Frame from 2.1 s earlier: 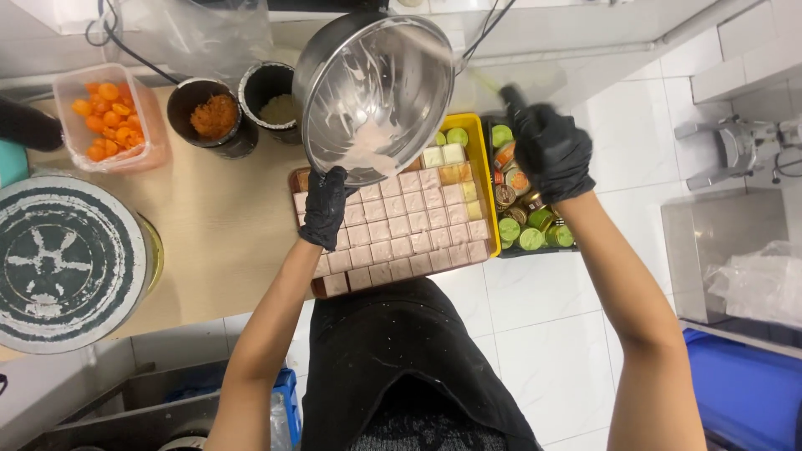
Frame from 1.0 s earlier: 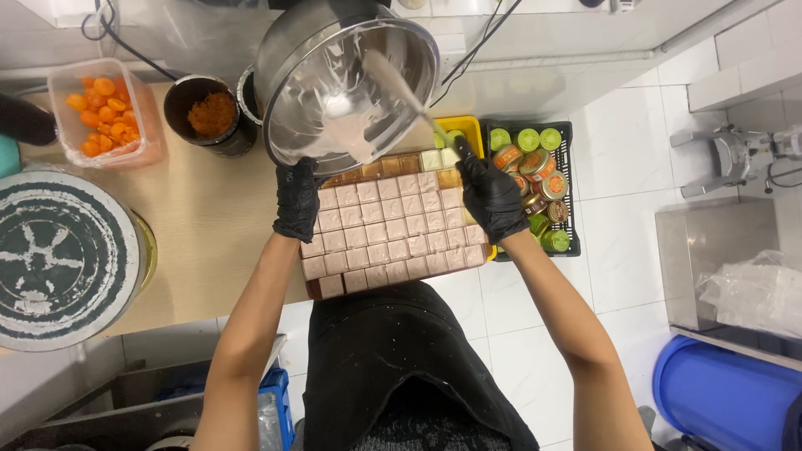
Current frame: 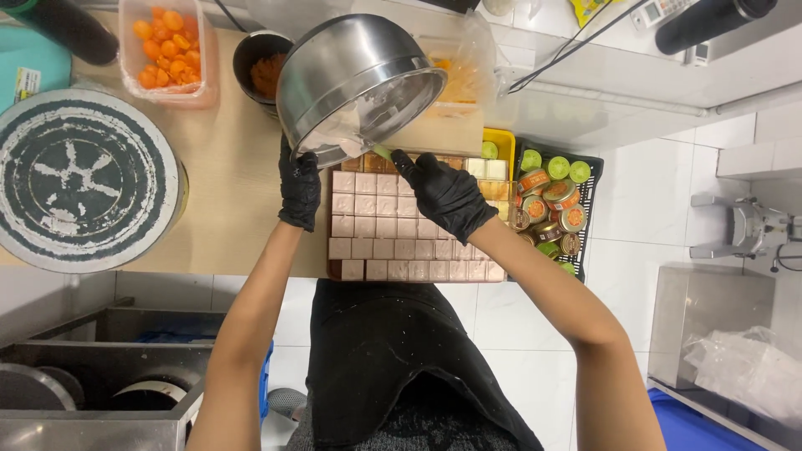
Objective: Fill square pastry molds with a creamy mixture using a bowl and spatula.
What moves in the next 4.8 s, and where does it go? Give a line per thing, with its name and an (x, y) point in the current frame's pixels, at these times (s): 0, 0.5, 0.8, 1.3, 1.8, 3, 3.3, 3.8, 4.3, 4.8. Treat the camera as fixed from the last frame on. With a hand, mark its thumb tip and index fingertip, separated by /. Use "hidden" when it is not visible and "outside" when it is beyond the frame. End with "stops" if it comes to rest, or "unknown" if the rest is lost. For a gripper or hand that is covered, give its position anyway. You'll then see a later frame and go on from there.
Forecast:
stainless steel mixing bowl: (358, 90) (355, 94) (348, 96) (333, 114) (333, 113) (330, 140) (327, 143) (322, 145) (326, 180) (350, 195)
green-handled spatula: (373, 145) (374, 150) (379, 149) (393, 148) (391, 171) (387, 183) (391, 182) (390, 184) (393, 196) (403, 212)
left hand: (309, 156)/(293, 125) (305, 158)/(287, 127) (304, 162)/(295, 136) (291, 179)/(267, 159) (293, 181)/(268, 151) (290, 196)/(265, 177) (290, 197)/(266, 181) (289, 209)/(265, 194) (287, 234)/(265, 218) (306, 252)/(287, 236)
right hand: (425, 181)/(398, 151) (426, 180)/(398, 154) (435, 177)/(408, 151) (435, 172)/(422, 160) (438, 186)/(426, 183) (425, 193)/(412, 185) (443, 182)/(426, 183) (444, 189)/(425, 186) (424, 212)/(414, 197) (429, 227)/(418, 210)

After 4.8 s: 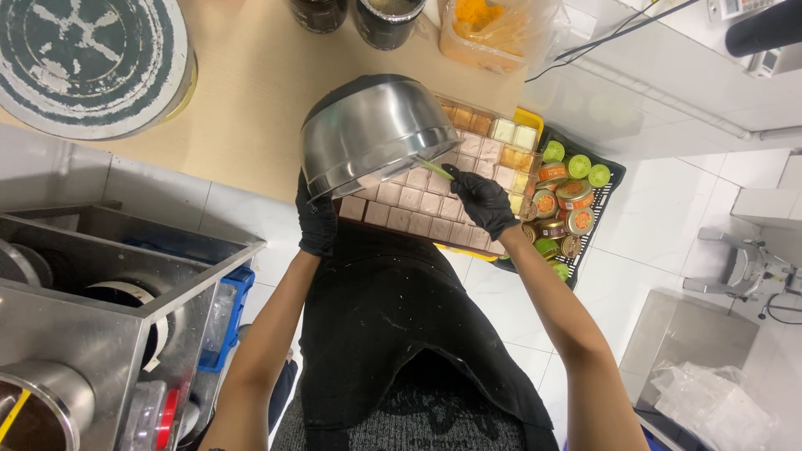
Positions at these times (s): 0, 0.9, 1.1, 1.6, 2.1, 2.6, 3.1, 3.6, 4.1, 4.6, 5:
stainless steel mixing bowl: (378, 135) (385, 153) (376, 149) (370, 149) (340, 130) (336, 123) (345, 89) (344, 77) (408, 104) (448, 141) (451, 157)
green-handled spatula: (430, 165) (427, 213) (421, 229) (441, 196) (429, 215) (431, 217) (396, 189) (377, 205) (500, 191) (498, 218) (491, 227)
left hand: (321, 183)/(304, 163) (333, 196)/(311, 169) (330, 194)/(305, 173) (332, 200)/(304, 178) (310, 192)/(298, 176) (310, 190)/(304, 180) (314, 166)/(303, 149) (308, 161)/(296, 143) (358, 170)/(350, 151) (384, 189)/(373, 161) (388, 199)/(381, 167)
right hand: (452, 187)/(445, 167) (458, 218)/(430, 197) (464, 238)/(440, 218) (466, 209)/(456, 190) (462, 226)/(452, 209) (466, 222)/(454, 204) (445, 211)/(446, 204) (424, 230)/(410, 215) (525, 230)/(521, 207) (506, 255)/(506, 238) (498, 266)/(498, 248)

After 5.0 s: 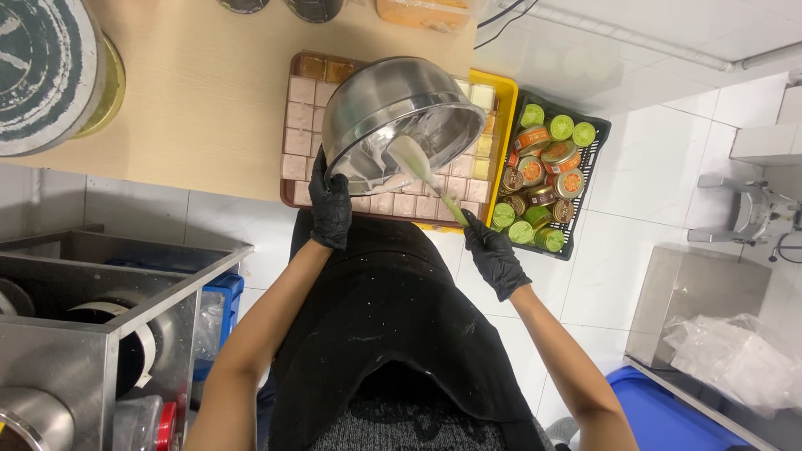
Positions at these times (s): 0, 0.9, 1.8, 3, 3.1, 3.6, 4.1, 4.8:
stainless steel mixing bowl: (402, 125) (398, 120) (392, 121) (152, 94) (141, 89) (167, 41) stops
green-handled spatula: (436, 187) (425, 204) (435, 218) (176, 15) stops
brown tray of square molds: (388, 143) (388, 143) (388, 143) (388, 143) (388, 143) (388, 143) (370, 141) (360, 139)
left hand: (340, 177)/(328, 145) (340, 173)/(324, 145) (339, 170)/(321, 144) (171, 177)/(190, 169) (166, 164)/(184, 159) (219, 170)/(220, 164) (263, 187)/(265, 185) (259, 194)/(256, 185)
right hand: (467, 233)/(465, 215) (461, 245)/(456, 227) (482, 261)/(480, 258) (485, 117)/(480, 92) (500, 172)/(499, 161) (455, 234)/(460, 217) (468, 219)/(466, 198) (456, 202)/(452, 187)

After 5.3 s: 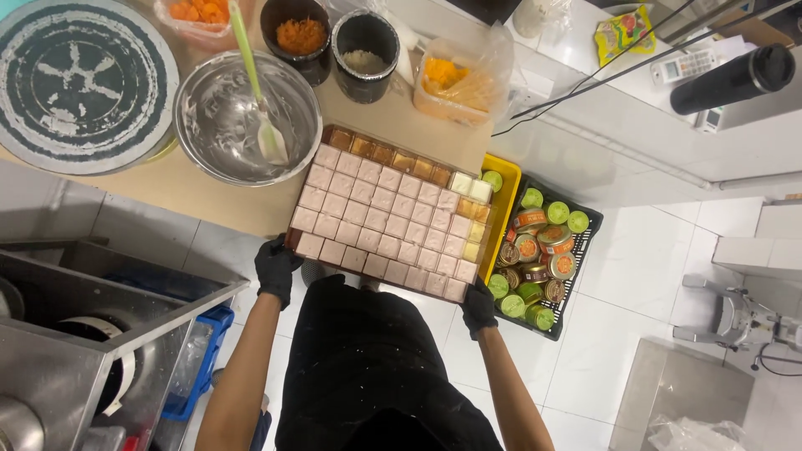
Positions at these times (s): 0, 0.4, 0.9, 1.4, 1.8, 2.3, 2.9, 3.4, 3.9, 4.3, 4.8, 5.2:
three clear cups of yellow and golden cake: (476, 232) (476, 232) (476, 232) (476, 232) (478, 236) (478, 216) (422, 110) (422, 125) stops
pair of clear cups of golden cake: (431, 172) (431, 172) (431, 172) (431, 172) (431, 172) (431, 172) (431, 172) (431, 170) (431, 164) (443, 141) (435, 148) (435, 148)
pair of clear cups of golden cake: (392, 158) (392, 158) (392, 158) (392, 158) (392, 158) (392, 158) (392, 158) (392, 158) (392, 158) (392, 158) (385, 154) (388, 130)
left hand: (289, 249)/(285, 236) (288, 248)/(282, 235) (286, 247)/(282, 236) (286, 250)/(279, 239) (305, 267)/(278, 252) (333, 274)/(326, 258) (309, 288)/(307, 263) (323, 279)/(323, 265) (313, 271)/(320, 265) (307, 267)/(314, 260) (304, 261)/(313, 256) (297, 263)/(305, 260)
right hand: (466, 292)/(466, 269) (468, 285)/(467, 271) (462, 288)/(461, 271) (462, 290)/(461, 280) (471, 253)/(485, 217) (481, 231)/(488, 198) (421, 103)/(439, 121) (417, 167)/(438, 180) (436, 160)/(447, 165) (443, 139)/(455, 147) (380, 146)/(393, 151) (386, 120)/(397, 129)

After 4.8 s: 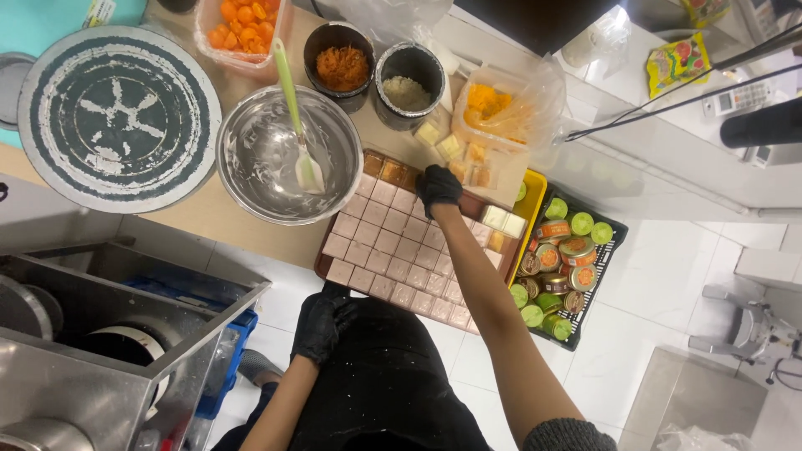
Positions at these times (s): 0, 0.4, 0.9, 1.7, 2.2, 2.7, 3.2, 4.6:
pair of clear cups of golden cake: (419, 182) (420, 153) (430, 152) stops
pair of clear cups of golden cake: (381, 168) (381, 168) (382, 169) (496, 185) (513, 194) stops
single clear cup of golden cake: (496, 242) (496, 242) (496, 242) (496, 242) (506, 252) (556, 249) (525, 194) (525, 194)
square cup of pink cream: (494, 312) (494, 312) (494, 312) (494, 312) (494, 312) (494, 312) (494, 312) (523, 312)
left hand: (342, 299)/(350, 293) (333, 299)/(341, 295) (336, 306)/(342, 306) (371, 310)/(373, 292) (378, 314)/(383, 310) (386, 313)/(389, 303) (393, 326)/(394, 313) (349, 244)/(344, 226)
right hand: (416, 176)/(428, 180) (423, 149)/(433, 157) (379, 164)/(401, 178) (498, 183)/(505, 186) (513, 255)/(517, 260) (568, 245)/(562, 247) (558, 214)/(548, 223) (533, 314)/(533, 304)

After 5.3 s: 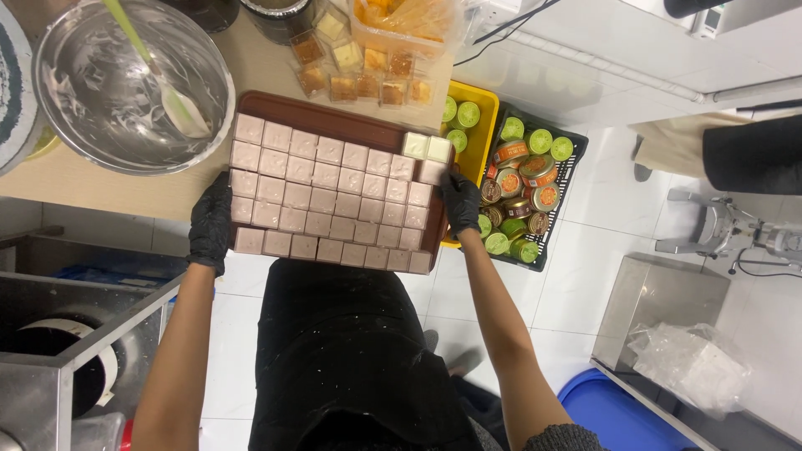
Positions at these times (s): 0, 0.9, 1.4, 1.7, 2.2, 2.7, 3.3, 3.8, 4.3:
green-handled spatula: (155, 69) (155, 69) (155, 69) (155, 69) (155, 69) (180, 35) (217, 75) (209, 73) (284, 197)
square cup of pink cream: (420, 194) (440, 193) (373, 178) (275, 172) (158, 201) (187, 187) (239, 192) (249, 183) (258, 185)
left hand: (229, 188)/(231, 173) (332, 235)/(310, 191) (364, 224)/(351, 167) (263, 232)/(223, 174) (112, 262)/(29, 232) (115, 241)/(43, 214) (192, 220)/(153, 189) (227, 202)/(189, 183) (242, 202)/(202, 190)
right hand: (444, 175)/(444, 178) (453, 196)/(451, 199) (427, 195)/(409, 187) (384, 179)/(365, 177) (213, 102)/(190, 88) (175, 32)/(159, 23) (243, 53)/(241, 43) (254, 88)/(261, 84) (342, 226)/(317, 207)

